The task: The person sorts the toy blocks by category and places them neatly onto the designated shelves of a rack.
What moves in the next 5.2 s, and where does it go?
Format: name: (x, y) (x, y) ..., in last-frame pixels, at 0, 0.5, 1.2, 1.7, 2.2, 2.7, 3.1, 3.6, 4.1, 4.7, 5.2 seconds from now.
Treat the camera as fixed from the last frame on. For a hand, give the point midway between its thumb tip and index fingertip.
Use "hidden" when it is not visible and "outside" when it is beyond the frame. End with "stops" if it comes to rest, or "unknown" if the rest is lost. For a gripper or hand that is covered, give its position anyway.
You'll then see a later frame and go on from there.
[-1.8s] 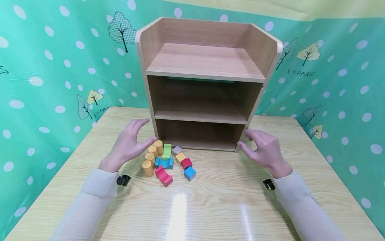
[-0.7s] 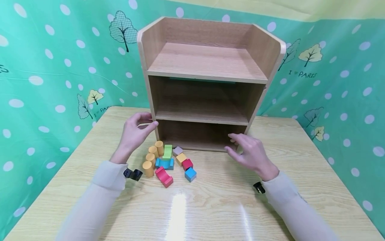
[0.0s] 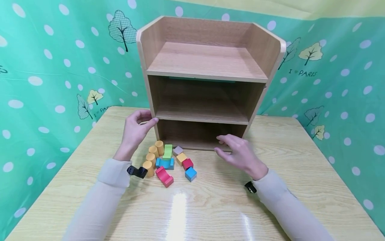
right hand: (215, 146) (211, 146) (204, 149) (198, 153) (194, 155) (191, 159) (189, 166) (187, 173) (187, 177) stops

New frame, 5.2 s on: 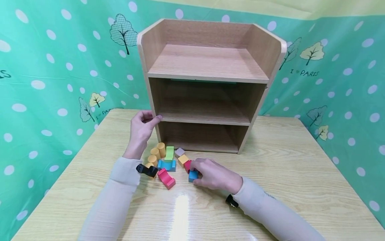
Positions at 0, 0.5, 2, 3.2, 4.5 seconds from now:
blue cube block: (193, 176) (195, 175) (198, 154) (196, 120) (178, 81)
right hand: (189, 179) (189, 177) (193, 157) (193, 122) (174, 79)

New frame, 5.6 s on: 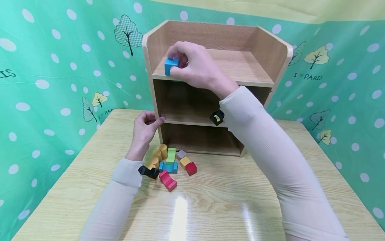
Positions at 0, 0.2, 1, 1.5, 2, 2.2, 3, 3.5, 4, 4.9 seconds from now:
right hand: (168, 62) (166, 62) (165, 62) (167, 61) (176, 63) (180, 65) (193, 78) (192, 101) (192, 123) (191, 149)

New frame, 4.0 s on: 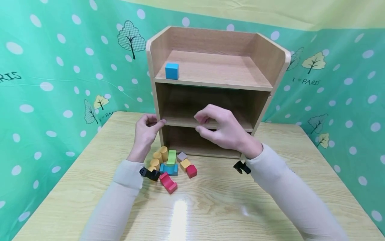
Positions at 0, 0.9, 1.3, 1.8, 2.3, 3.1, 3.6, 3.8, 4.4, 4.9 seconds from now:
right hand: (194, 125) (192, 151) (191, 158) (188, 165) (187, 171) (188, 172) stops

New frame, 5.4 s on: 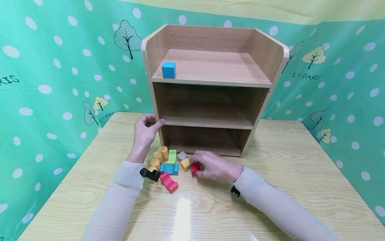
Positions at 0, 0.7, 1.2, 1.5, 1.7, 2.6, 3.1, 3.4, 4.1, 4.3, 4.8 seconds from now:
red cube block: (196, 169) (197, 164) (198, 159) (198, 155) (198, 151) (198, 141) (196, 133) (195, 124) (197, 105) (197, 102) (197, 86)
right hand: (190, 170) (192, 167) (192, 162) (194, 158) (194, 155) (193, 144) (191, 135) (191, 125) (192, 104) (193, 99) (192, 83)

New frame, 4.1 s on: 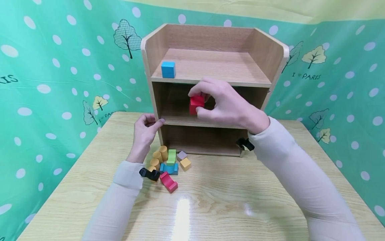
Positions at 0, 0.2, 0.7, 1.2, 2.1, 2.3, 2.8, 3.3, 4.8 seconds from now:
red cube block: (197, 105) (197, 101) (196, 86) (194, 74) (194, 71) stops
right hand: (192, 103) (192, 99) (192, 83) (188, 70) (188, 67) (187, 66) (188, 66) (196, 65) (211, 86)

